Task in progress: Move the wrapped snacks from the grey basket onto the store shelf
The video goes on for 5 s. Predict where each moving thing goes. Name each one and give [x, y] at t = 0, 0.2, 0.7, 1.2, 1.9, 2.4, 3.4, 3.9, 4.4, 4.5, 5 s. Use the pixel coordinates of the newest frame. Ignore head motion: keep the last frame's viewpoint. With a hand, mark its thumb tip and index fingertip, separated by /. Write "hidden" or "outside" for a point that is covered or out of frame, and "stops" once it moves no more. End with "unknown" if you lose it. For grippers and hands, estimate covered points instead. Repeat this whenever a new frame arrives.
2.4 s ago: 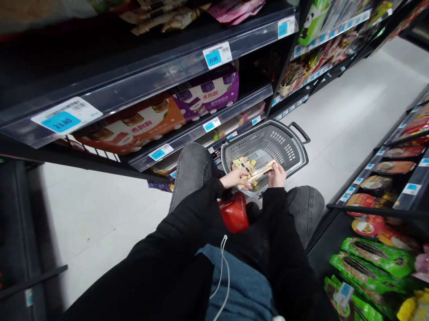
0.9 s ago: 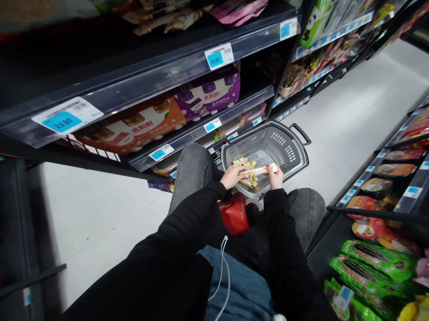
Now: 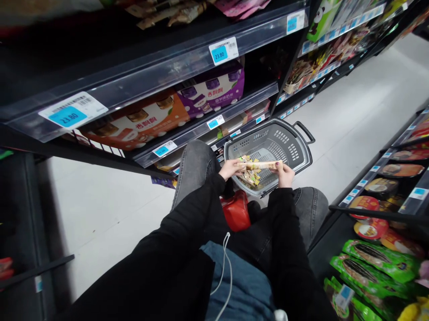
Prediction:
beige wrapped snack stick: [259, 165] [259, 170] [252, 175] hidden hidden hidden hidden hidden hidden hidden hidden
beige wrapped snack stick: hidden hidden hidden [173, 4] [234, 59] [252, 165] [250, 163] [251, 166] [239, 184] [240, 184] [252, 183]
left hand: [247, 167]/[244, 164] [243, 179]/[240, 171] [242, 182]/[242, 178] [174, 18]/[164, 3] [198, 70]/[204, 84] [239, 159]/[237, 166] [242, 161]/[241, 156] [242, 162]/[242, 158] [250, 180]/[249, 180] [251, 181]/[249, 181] [243, 194]/[258, 181]
right hand: [277, 162]/[274, 164] [268, 166]/[268, 168] [261, 174]/[261, 179] [251, 181]/[252, 184] [257, 164]/[253, 167] [271, 164]/[269, 165] [268, 168]/[268, 164] [269, 167]/[270, 165] [258, 171]/[257, 169] [259, 169]/[257, 169] [271, 165]/[267, 165]

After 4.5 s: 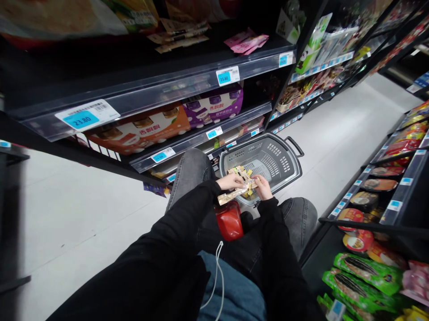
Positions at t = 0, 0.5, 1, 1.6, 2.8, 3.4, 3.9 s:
beige wrapped snack stick: [236, 193] [247, 191] [245, 186] [249, 178] [239, 176] [236, 175] [234, 174]
left hand: [246, 189]/[244, 189] [238, 201]/[253, 190] [246, 185]/[248, 193] [241, 175]/[239, 170] [241, 167]/[236, 165] [238, 165]/[232, 161] [235, 162]/[232, 158]
right hand: [254, 178]/[252, 179] [265, 175]/[261, 175] [265, 175]/[262, 174] [262, 178]/[263, 174] [240, 184]/[242, 185] [235, 190]/[241, 189] [240, 186]/[243, 185]

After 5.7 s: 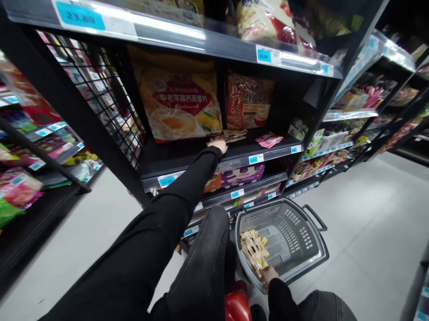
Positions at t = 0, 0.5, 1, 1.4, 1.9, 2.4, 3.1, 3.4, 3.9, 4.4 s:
beige wrapped snack stick: [227, 140] [231, 140] [269, 207] [272, 242] [268, 245] [269, 246] [261, 269] [275, 267] [279, 267] [273, 252]
left hand: [229, 146]/[225, 140] [224, 140]/[223, 141] [252, 200]/[250, 205] [259, 230]/[258, 234] [261, 242]/[261, 236] [262, 239]/[259, 238] [272, 262]/[265, 264] [265, 282]/[276, 264] [271, 267]/[277, 275] [267, 262]/[264, 255]

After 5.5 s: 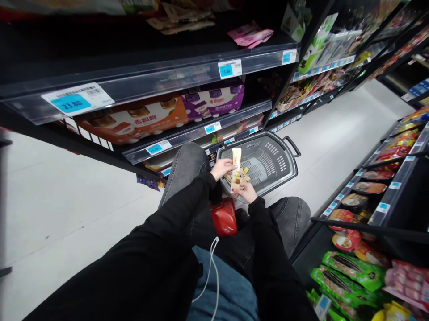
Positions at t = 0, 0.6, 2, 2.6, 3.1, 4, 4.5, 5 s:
beige wrapped snack stick: [236, 170] [241, 185] [253, 176] [244, 179] [244, 182] [246, 169] [247, 171] [246, 168]
left hand: [240, 167]/[237, 165] [243, 189]/[242, 186] [243, 177]/[243, 174] [245, 184]/[241, 185] [244, 188]/[240, 189] [235, 160]/[235, 160] [239, 171]/[237, 161] [234, 161]/[234, 158]
right hand: [231, 191]/[232, 190] [245, 179]/[247, 177] [258, 176]/[261, 173] [259, 176]/[261, 168] [260, 174]/[261, 172] stops

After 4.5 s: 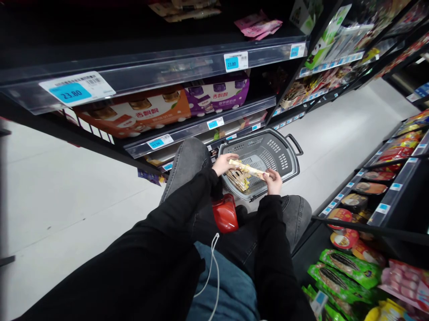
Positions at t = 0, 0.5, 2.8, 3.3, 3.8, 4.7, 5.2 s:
beige wrapped snack stick: hidden hidden outside outside [219, 86] [245, 172] [243, 174]
left hand: [241, 168]/[239, 158] [237, 158]/[236, 154] [182, 13]/outside [174, 7]/[176, 9] [182, 64]/[186, 75] [238, 176]/[238, 169] [238, 171]/[239, 169]
right hand: [263, 174]/[268, 171] [266, 173]/[266, 170] [240, 189]/[240, 190] [239, 188]/[239, 189] [240, 175]/[240, 176] [259, 173]/[260, 171] [260, 174]/[260, 173]

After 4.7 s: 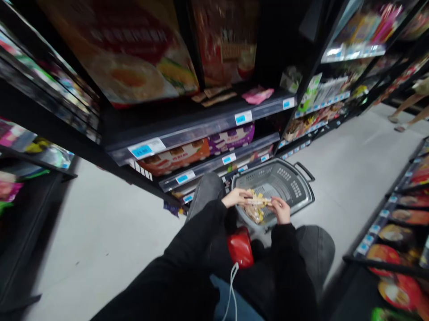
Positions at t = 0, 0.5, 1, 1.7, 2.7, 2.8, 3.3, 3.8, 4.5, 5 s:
beige wrapped snack stick: [257, 202] [257, 204] [255, 210] [260, 214] [260, 210] [259, 208] [256, 210] [265, 205] [250, 196] [262, 203]
left hand: [251, 205]/[252, 199] [251, 202]/[253, 199] [258, 210]/[261, 210] [254, 220]/[263, 215] [255, 214]/[257, 214] [255, 214]/[256, 213] [260, 215]/[257, 216] [262, 212]/[260, 212] [256, 200]/[254, 200] [263, 212]/[262, 209]
right hand: [271, 203]/[272, 201] [272, 204]/[272, 202] [260, 207]/[262, 209] [278, 201]/[278, 202] [277, 202]/[276, 203] [276, 203]/[276, 203] [270, 203]/[270, 202] [280, 198]/[279, 199] [249, 211]/[250, 209] [264, 201]/[266, 202]

